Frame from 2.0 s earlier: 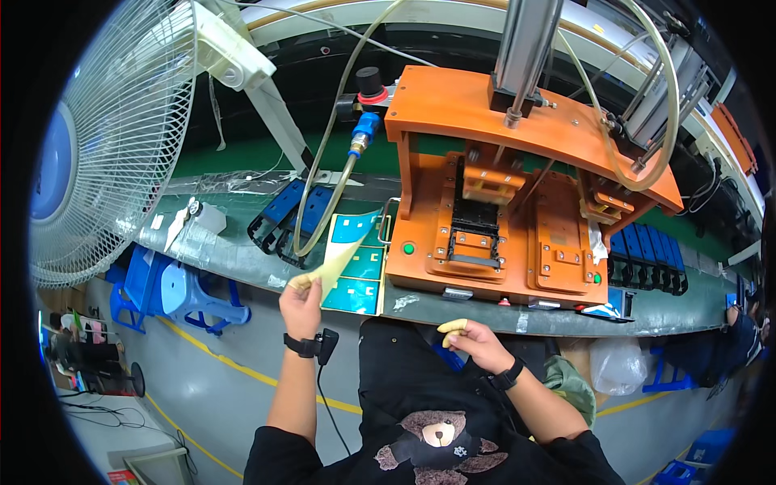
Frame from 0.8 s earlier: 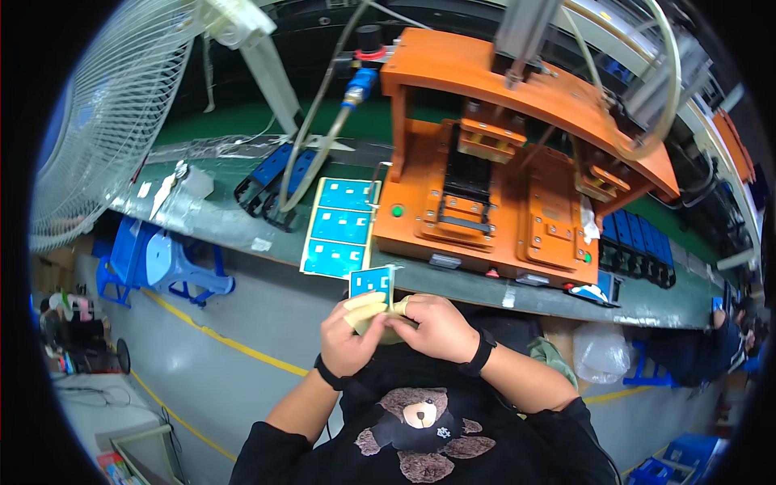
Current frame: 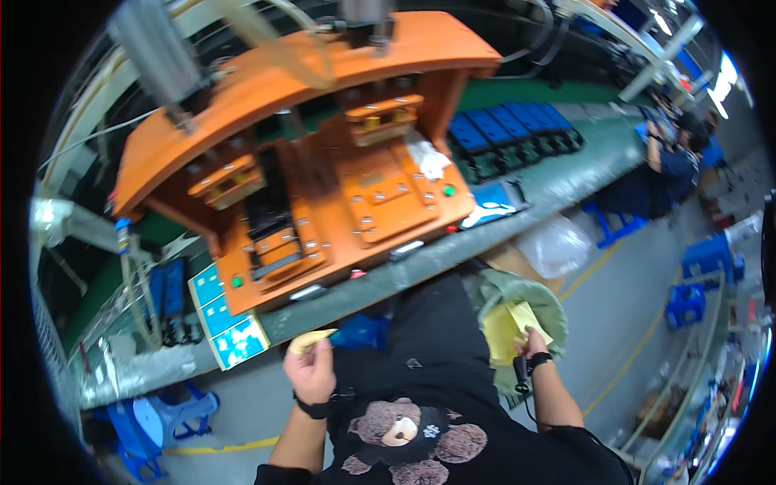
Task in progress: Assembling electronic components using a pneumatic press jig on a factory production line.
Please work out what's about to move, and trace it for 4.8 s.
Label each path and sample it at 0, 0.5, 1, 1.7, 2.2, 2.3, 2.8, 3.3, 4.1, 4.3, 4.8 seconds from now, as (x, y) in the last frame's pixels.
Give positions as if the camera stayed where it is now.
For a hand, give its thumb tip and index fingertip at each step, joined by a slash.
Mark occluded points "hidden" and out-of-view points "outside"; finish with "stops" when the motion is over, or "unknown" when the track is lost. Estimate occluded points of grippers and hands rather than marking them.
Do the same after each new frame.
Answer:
yellow backing sheet: (524, 323) (509, 330) stops
blue adhesive film: (360, 332) (302, 336) (275, 238) (260, 205) (264, 209) (269, 205) (272, 202) (268, 213) (267, 210) stops
black plastic housing: (269, 224) (270, 223) (505, 215) (560, 180) (550, 173) stops
black plastic housing: hidden hidden hidden hidden hidden hidden hidden hidden (477, 72) (479, 71) (552, 111)
left hand: (324, 342)/(323, 335) (269, 337)/(269, 330) (236, 210)/(237, 201) (208, 194)/(198, 172) (228, 186)/(221, 163) (236, 180)/(229, 158) (237, 182)/(237, 157) (254, 237)/(242, 211) (261, 272)/(248, 254) (253, 289)/(233, 277) (249, 292)/(226, 270)
right hand: (525, 325)/(522, 329) (292, 268)/(283, 248) (607, 188)/(585, 179) (594, 178)/(584, 184) (581, 172)/(578, 175) (587, 173)/(587, 173) (573, 161)/(574, 156) (524, 121)/(528, 116) (481, 94)/(491, 86) (471, 91)/(481, 89) (559, 110)/(559, 127)

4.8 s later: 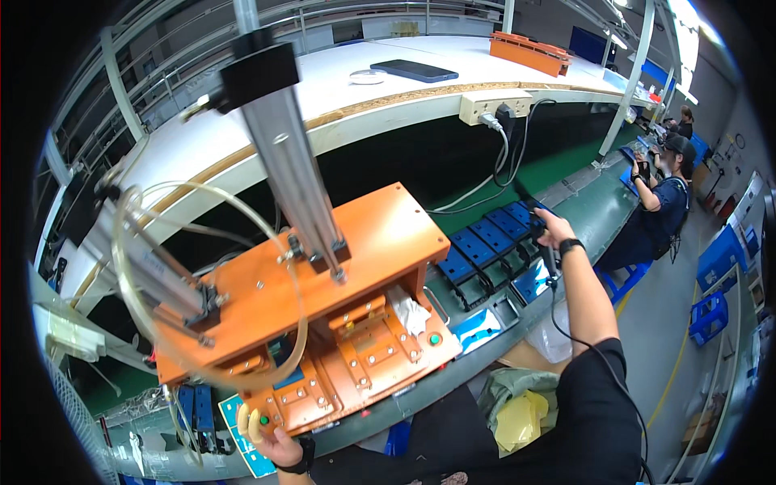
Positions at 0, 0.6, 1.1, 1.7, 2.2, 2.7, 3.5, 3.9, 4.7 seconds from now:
black plastic housing: (531, 212) (396, 419) (333, 436) (362, 428) (389, 428) (370, 424) (281, 387) (282, 397) (277, 403)
left hand: (276, 429)/(254, 411) outside/(389, 458) (361, 481)/(339, 452) outside/(347, 440) (278, 365)/(259, 340) outside/(372, 454) (285, 411)/(280, 378) (293, 421)/(274, 383) (273, 458)/(259, 447)
right hand: (537, 210)/(540, 225) (445, 461)/(410, 444) (392, 464)/(370, 455) (409, 454)/(358, 443) (430, 469)/(393, 442) (406, 464)/(369, 439) outside outside outside

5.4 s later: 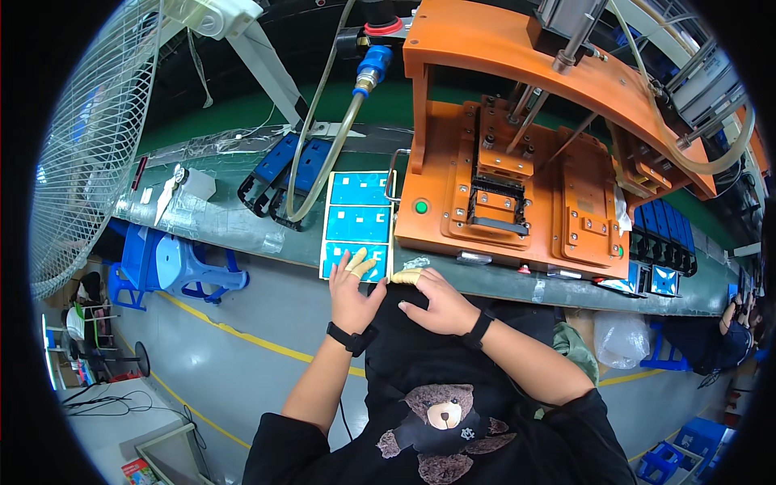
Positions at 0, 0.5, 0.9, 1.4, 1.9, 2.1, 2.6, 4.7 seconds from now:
blue adhesive film: (355, 262) (285, 235) (357, 306) (485, 215) (471, 157) (485, 163) (473, 163) (509, 160)
black plastic housing: (498, 200) (498, 200) (504, 177) (638, 295) (605, 321) (607, 317) (597, 314) (259, 160)
left hand: (382, 282)/(375, 265) (251, 231)/(251, 228) (329, 314)/(330, 307) (470, 164)/(466, 150) (437, 89)/(452, 81) (437, 71)/(460, 65) (447, 84)/(461, 85) (243, 175)/(233, 157)
right hand: (405, 306)/(398, 280) (395, 306)/(385, 279) (508, 242)/(512, 216) (682, 330)/(681, 317) (654, 346)/(637, 336) (651, 343)/(633, 334) (642, 341)/(622, 331) (463, 347)/(465, 325)

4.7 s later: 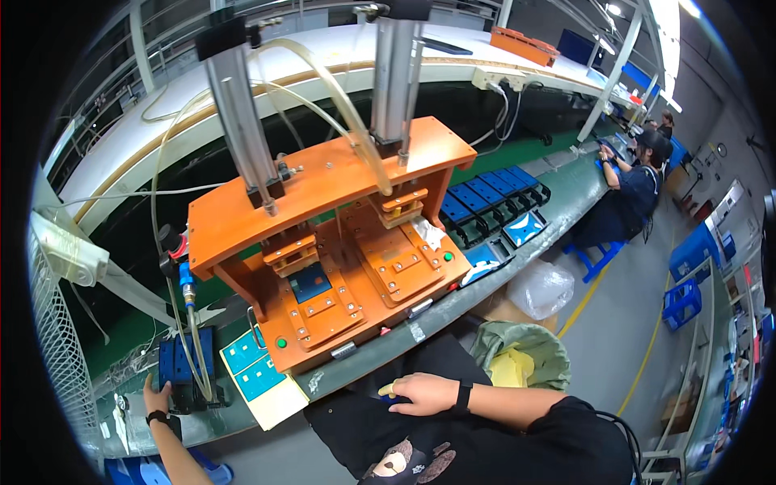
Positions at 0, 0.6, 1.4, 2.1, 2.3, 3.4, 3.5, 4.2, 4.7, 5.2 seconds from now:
left hand: (164, 387)/(148, 376) (296, 444)/(294, 440) (356, 371)/(354, 370) (430, 390)/(431, 364) (454, 386)/(452, 356) (427, 377)/(428, 355) (397, 374)/(399, 357) (352, 371)/(359, 364) (350, 374)/(359, 369) (347, 380)/(354, 377)
right hand: (394, 409)/(383, 394) (456, 345)/(456, 339) (489, 365)/(487, 371) (444, 312)/(439, 323) (420, 319)/(417, 332) (438, 329)/(432, 328) (457, 315)/(448, 315) (455, 297)/(448, 296) (460, 296)/(453, 296) (494, 179)/(494, 175)

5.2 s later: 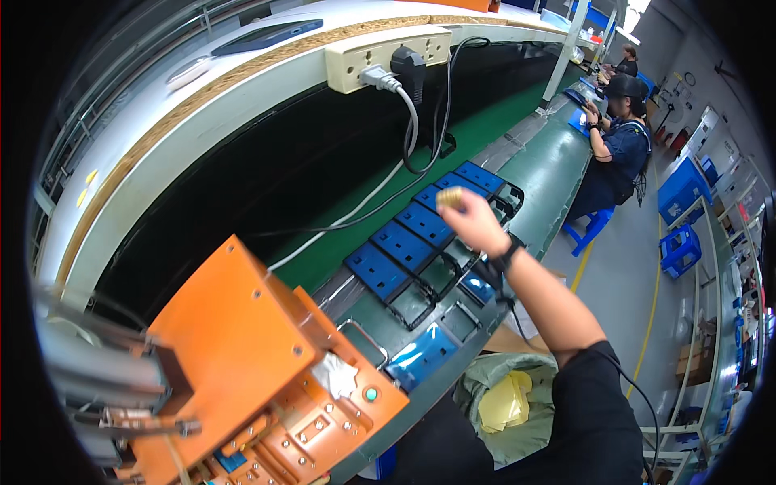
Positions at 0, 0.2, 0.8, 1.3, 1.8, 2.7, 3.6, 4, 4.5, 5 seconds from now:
black plastic housing: (436, 144) (427, 144) (408, 145) (531, 319) outside outside outside outside outside outside
left hand: outside/(327, 480) outside outside outside outside outside/(230, 464) outside outside outside outside
right hand: (439, 213)/(440, 204) (433, 173)/(445, 158) (409, 161)/(422, 153) (504, 336)/(478, 321) outside outside outside outside outside outside

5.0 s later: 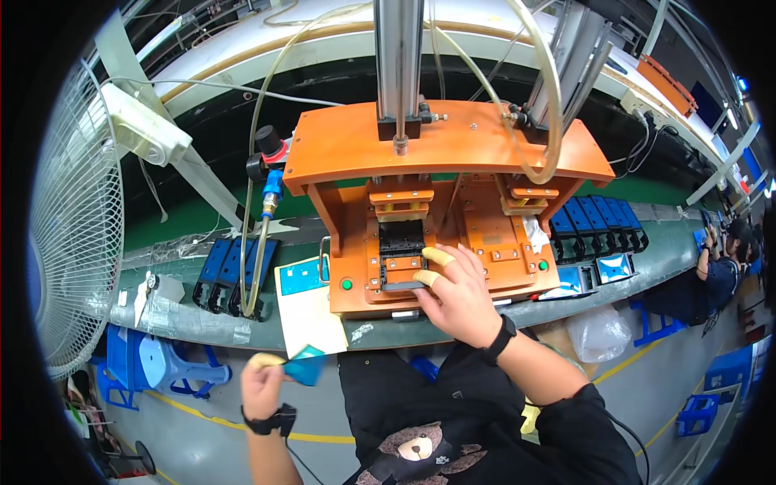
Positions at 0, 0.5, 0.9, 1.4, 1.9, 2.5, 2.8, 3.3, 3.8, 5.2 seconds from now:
blue adhesive film: (304, 365) (409, 262) (394, 234) (391, 225) (369, 215) (427, 227) stops
black plastic housing: (403, 249) (577, 302) (587, 303) (603, 298) (652, 316) (664, 282) (662, 248) (645, 218) stops
left hand: (278, 366)/(278, 362) (387, 226)/(388, 207) (365, 187)/(368, 172) (371, 192)/(376, 178) (343, 217)/(347, 203) (344, 270)/(335, 248) (329, 273)/(316, 253) (333, 278)/(302, 255) (335, 277)/(318, 259) (531, 373)/(539, 367)
right hand: (424, 291)/(423, 274) (625, 327)/(617, 313) (629, 328)/(623, 320) (628, 329)/(622, 324) (635, 357)/(632, 352) (658, 309)/(655, 302) (663, 278)/(657, 272) (654, 248)/(650, 252) (636, 294)/(634, 294) (584, 366)/(588, 368)

